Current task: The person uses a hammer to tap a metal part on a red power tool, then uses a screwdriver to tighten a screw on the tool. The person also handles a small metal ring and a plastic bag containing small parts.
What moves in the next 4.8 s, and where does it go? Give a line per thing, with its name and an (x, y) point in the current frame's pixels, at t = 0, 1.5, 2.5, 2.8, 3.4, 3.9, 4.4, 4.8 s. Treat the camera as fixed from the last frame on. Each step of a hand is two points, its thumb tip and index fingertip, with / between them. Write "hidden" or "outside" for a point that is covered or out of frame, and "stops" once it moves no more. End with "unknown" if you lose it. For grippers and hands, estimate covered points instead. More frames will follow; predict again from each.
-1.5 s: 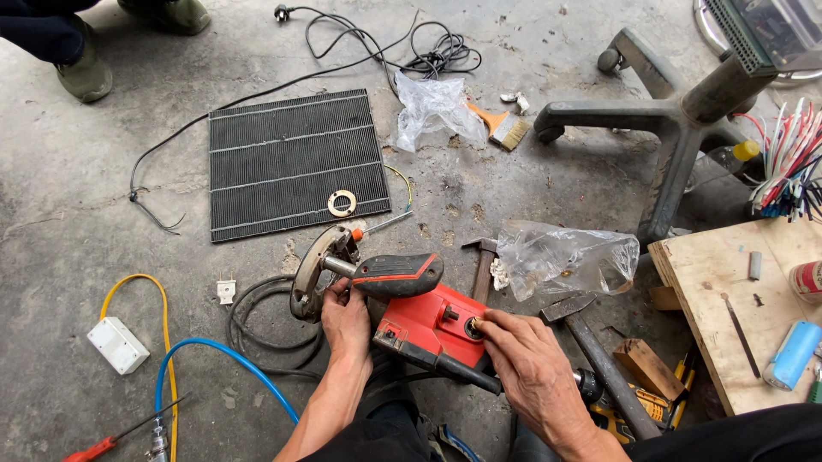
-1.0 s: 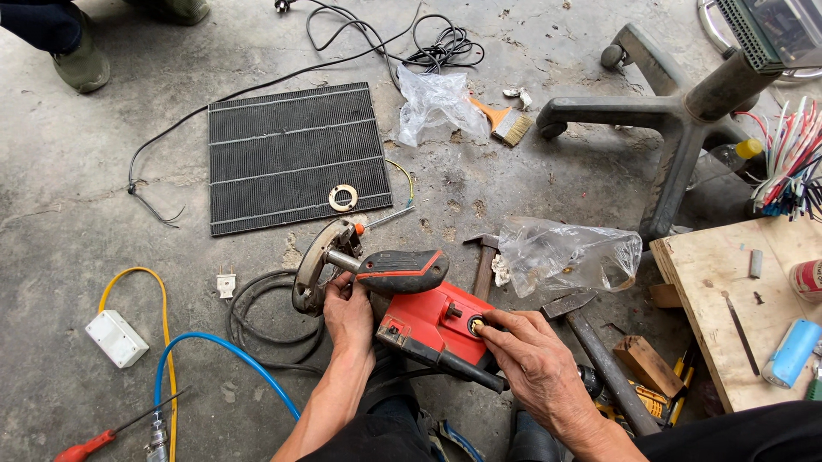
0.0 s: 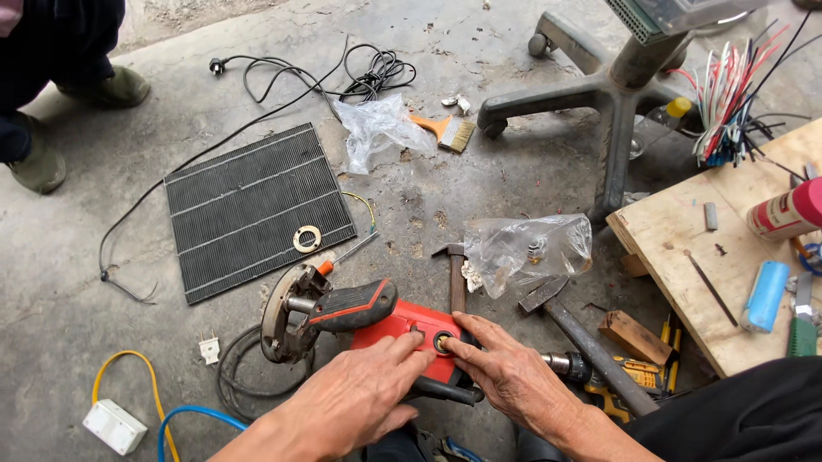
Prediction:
clear plastic bag of small parts: (527, 252) (513, 235) (528, 252) stops
left hand: (414, 425)/(427, 370) (413, 358)/(433, 351) (412, 399)/(440, 342) (415, 396)/(435, 349) (415, 400)/(429, 354) (414, 402)/(427, 358) (417, 402)/(422, 360) (416, 406)/(421, 361)
right hand: (461, 372)/(445, 350) (476, 276)/(467, 239) (539, 256)/(538, 262) (464, 342)/(460, 331) (454, 347)/(451, 328) (456, 350)/(450, 336) (450, 354)/(445, 334) (453, 350)/(452, 332)

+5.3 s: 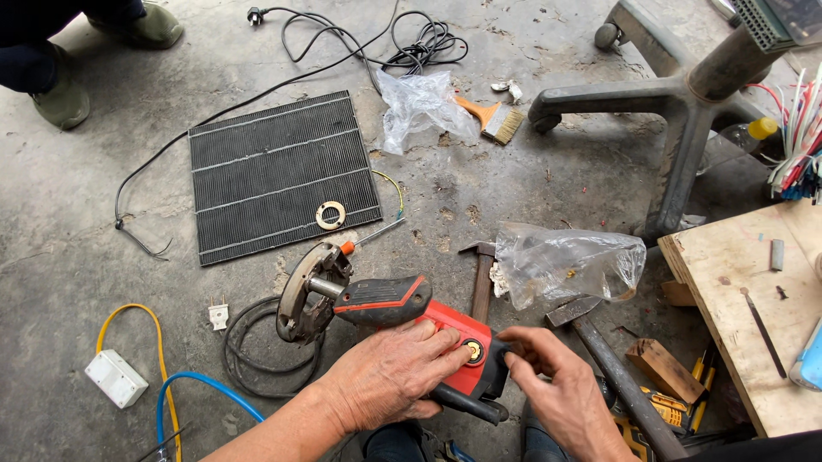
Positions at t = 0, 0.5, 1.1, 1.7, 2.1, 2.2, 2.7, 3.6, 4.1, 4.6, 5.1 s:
red and black power router: (408, 321) (411, 321) (411, 321) (408, 321) (409, 323) (410, 324) (410, 325) (412, 321) (403, 321) (413, 308) (423, 308)
left hand: (434, 413)/(469, 357) (437, 412)/(469, 356) (435, 411)/(464, 361) (434, 410)/(457, 365) (431, 411)/(453, 370) (433, 410)/(452, 371) (436, 418)/(451, 366) (435, 419)/(468, 352) (456, 374)/(470, 340) (477, 370)/(495, 343) (435, 347)/(457, 329)
right hand: (508, 366)/(499, 348) (500, 391)/(477, 361) (495, 390)/(481, 364) (481, 352)/(474, 353) (478, 354)/(480, 358) (478, 356)/(484, 364) (473, 360)/(475, 366) (475, 370)/(477, 358) (473, 364)/(485, 344) (479, 360)/(482, 348) (509, 376)/(510, 348)

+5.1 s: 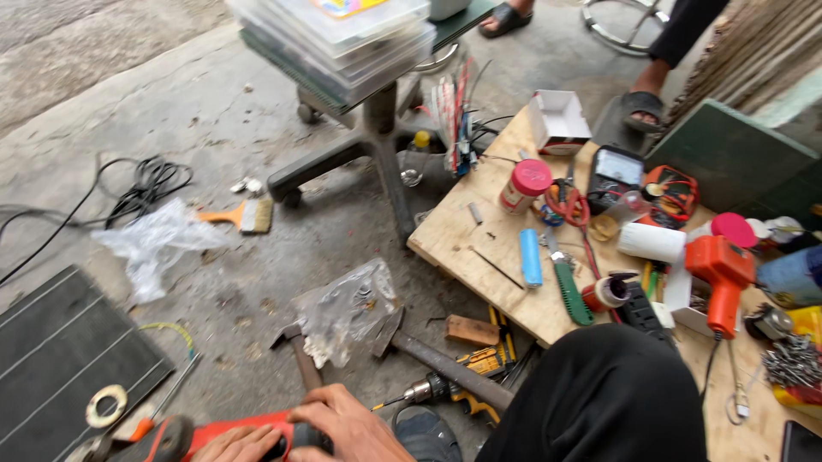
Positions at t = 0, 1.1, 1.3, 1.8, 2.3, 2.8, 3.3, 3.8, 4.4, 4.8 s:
red and black power router: (218, 443) (227, 432) (201, 445) (202, 457) (212, 461) (271, 460) (213, 460) (215, 450) (280, 403) (245, 430)
small round black cap: (275, 448) (254, 447) (256, 445) (282, 440) (296, 441) hidden hidden hidden (333, 388) (304, 411)
orange and blue screwdriver: (145, 425) (145, 425) (145, 425) (145, 425) (145, 425) (150, 421) (162, 417) stops
left hand: (277, 460)/(289, 426) (258, 459)/(253, 435) outside/(260, 439) (289, 460)/(284, 450) (302, 459)/(294, 445) (332, 434)/(324, 440) (291, 452)/(287, 448) (296, 444)/(292, 435) outside outside
right hand: (298, 455)/(297, 426) (561, 457)/(557, 438) (554, 459)/(553, 428) (473, 432)/(462, 413) (354, 390)/(348, 386) (213, 364)/(207, 362) (278, 364)/(277, 364) (308, 429)/(301, 405) (336, 393)/(328, 372) (303, 415)/(299, 398)

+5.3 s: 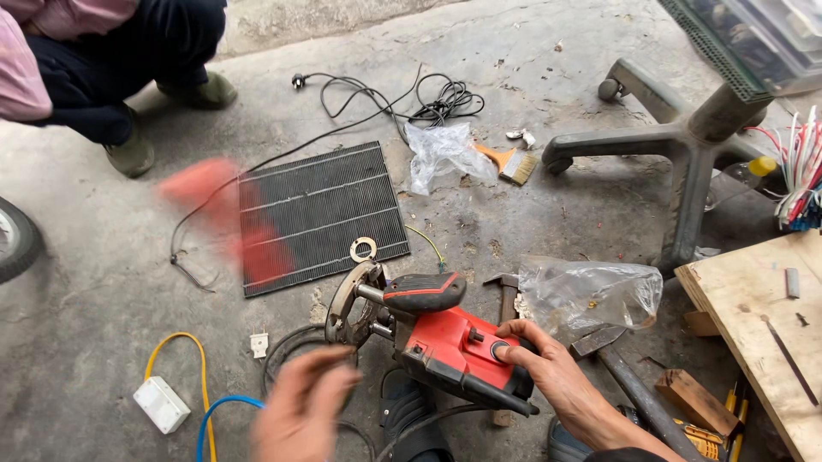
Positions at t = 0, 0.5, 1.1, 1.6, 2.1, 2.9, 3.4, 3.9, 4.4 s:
red and black power router: (439, 331) (438, 326) (439, 331) (449, 352) (448, 351) (449, 343) (440, 342) (446, 353) (446, 353)
small round black cap: (500, 350) (508, 349) (510, 357) (512, 389) hidden hidden hidden (513, 361) (497, 348)
red-handled screwdriver: (225, 218) (593, 324) (588, 338) (690, 319) (634, 361) (566, 413) (560, 354) stops
left hand: (345, 380)/(346, 363) (505, 370)/(508, 359) (506, 376)/(508, 367) (512, 402)/(515, 388) (511, 403)/(517, 396) (505, 397)/(514, 389) (500, 378)/(510, 357) (514, 377)/(514, 366) (499, 366)/(501, 350)
right hand: (503, 356)/(499, 348) (501, 358)/(500, 347) (509, 378)/(506, 338) (634, 343)/(619, 335) unknown

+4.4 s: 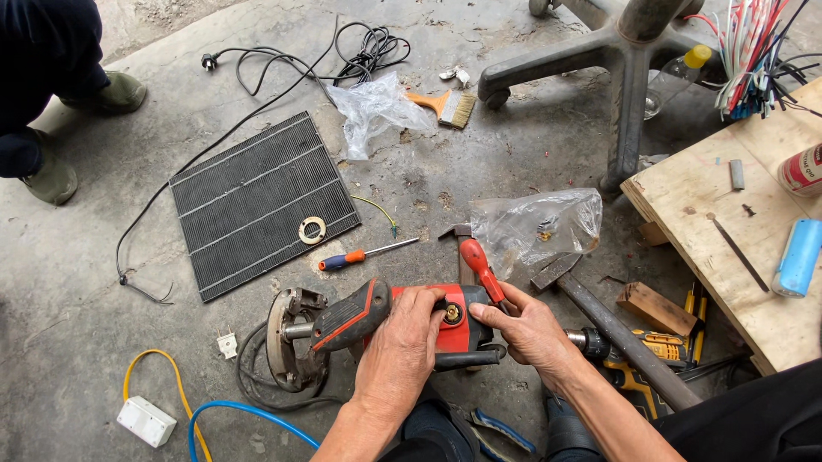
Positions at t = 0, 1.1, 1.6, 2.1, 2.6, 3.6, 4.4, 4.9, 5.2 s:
small round black cap: (439, 305) (441, 301) (439, 300) (448, 307) (450, 314) (458, 317) (456, 317) stops
left hand: (443, 322)/(444, 307) (443, 320)/(447, 291) (441, 320)/(444, 288) (449, 328)/(451, 296) (452, 333)/(454, 319) stops
right hand: (475, 312)/(471, 294) (460, 316)/(484, 305) (453, 318)/(480, 301) (460, 315)/(484, 297) (461, 318)/(482, 301) (473, 326)/(478, 303) (467, 316)/(478, 313) (465, 320)/(475, 302) (462, 322)/(476, 303)

